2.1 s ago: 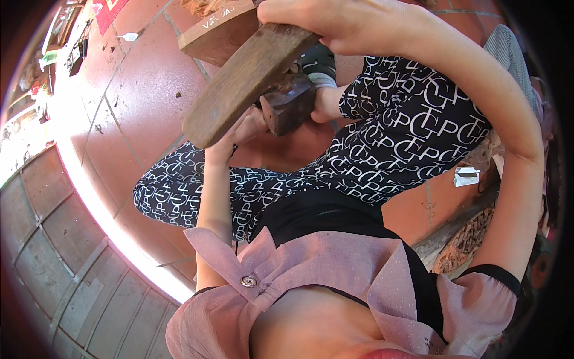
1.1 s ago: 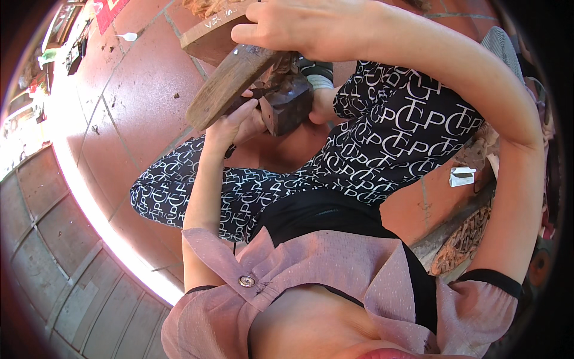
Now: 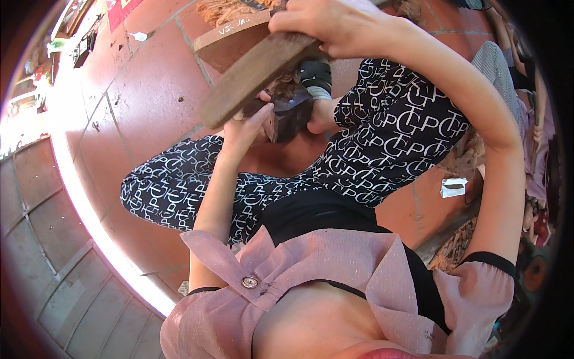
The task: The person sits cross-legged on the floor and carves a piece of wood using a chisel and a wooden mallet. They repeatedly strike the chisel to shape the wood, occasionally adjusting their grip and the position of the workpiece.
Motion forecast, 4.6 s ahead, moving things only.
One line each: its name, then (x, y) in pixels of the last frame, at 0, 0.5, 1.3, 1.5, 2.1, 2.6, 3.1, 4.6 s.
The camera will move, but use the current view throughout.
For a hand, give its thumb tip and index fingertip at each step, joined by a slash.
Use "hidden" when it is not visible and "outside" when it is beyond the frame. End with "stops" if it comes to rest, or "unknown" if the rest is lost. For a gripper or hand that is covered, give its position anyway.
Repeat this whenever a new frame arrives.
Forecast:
wooden mallet: (274, 56) (450, 132) (385, 150) (391, 161) (390, 169) (399, 168) (376, 165) (382, 161)
wood-handled chisel: (253, 108) (264, 97) (342, 108) (351, 118) (346, 115) (337, 103) (344, 113) (346, 125)
left hand: (270, 106)/(266, 99) (282, 99)/(273, 89) (347, 122)/(352, 104) (356, 126)/(361, 117) (348, 117)/(355, 112) (346, 106)/(355, 99) (346, 109)/(354, 105) (345, 124)/(354, 115)
right hand: (314, 37)/(290, 26) (437, 163)/(458, 142) (369, 170)/(375, 148) (370, 188)/(376, 170) (367, 202)/(377, 183) (365, 197)/(384, 179) (360, 197)/(381, 174) (359, 194)/(377, 171)

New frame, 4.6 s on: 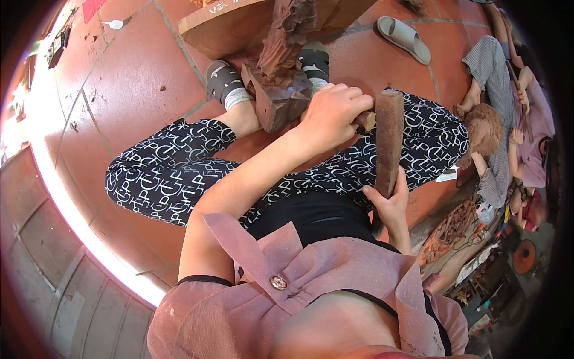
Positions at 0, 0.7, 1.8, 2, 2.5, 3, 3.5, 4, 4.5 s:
wooden mallet: (387, 154) (411, 160) (386, 154) (390, 153) (386, 152) (394, 169) (383, 165) (371, 158) (380, 159)
wood-handled chisel: (354, 118) (350, 96) (350, 109) (346, 102) (345, 94) (344, 109) (340, 112) (342, 105) (348, 115)
left hand: (353, 117)/(364, 108) (356, 99)/(353, 95) (354, 110)/(355, 103) (355, 104)/(350, 97) (355, 95)/(346, 92) (347, 111)/(346, 103) (344, 115)/(343, 108) (341, 109)/(346, 101) (347, 117)/(351, 109)
right hand: (364, 188)/(382, 164) (371, 187)/(392, 166) (363, 185)/(387, 158) (365, 184)/(388, 158) (365, 182)/(390, 154) (362, 190)/(387, 164) (358, 191)/(383, 165) stops

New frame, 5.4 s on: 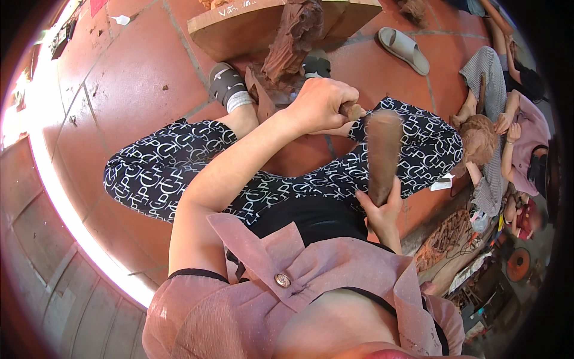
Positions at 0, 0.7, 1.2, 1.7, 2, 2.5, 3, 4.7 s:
wooden mallet: (382, 165) (377, 163) (373, 159) (379, 160) (382, 162) (377, 167) (379, 162) (350, 179)
wood-handled chisel: (343, 109) (347, 118) (346, 111) (347, 128) (343, 119) (341, 118) (345, 126) (318, 138)
left hand: (345, 113)/(340, 105) (347, 122)/(347, 114) (351, 112)/(347, 107) (355, 128)/(353, 123) (350, 118)/(346, 113) (345, 119)/(340, 112) (350, 125)/(350, 118) (334, 140)/(324, 134)

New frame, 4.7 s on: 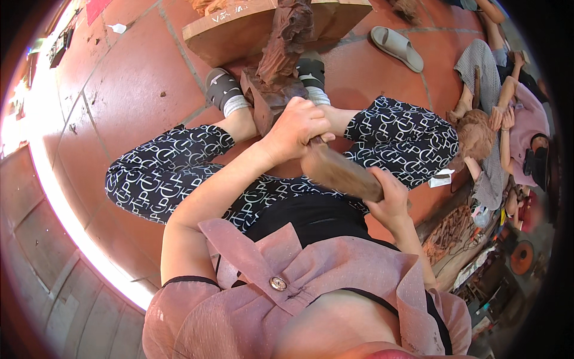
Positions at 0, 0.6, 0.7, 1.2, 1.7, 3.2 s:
wooden mallet: (348, 178) (338, 174) (334, 177) (345, 163) (368, 158) (339, 153)
wood-handled chisel: (314, 138) (283, 113) (272, 109) (225, 119) (294, 139) (310, 138)
left hand: (330, 140)/(319, 134) (290, 125)/(290, 104) (281, 119)/(285, 91) (239, 119)/(243, 102) (300, 141)/(302, 140) (323, 131)/(313, 127)
right hand: (366, 192)/(369, 169) (348, 199)/(355, 174) (346, 201)/(353, 175) (346, 199)/(356, 171) (355, 187)/(361, 165) (361, 145)/(356, 138)

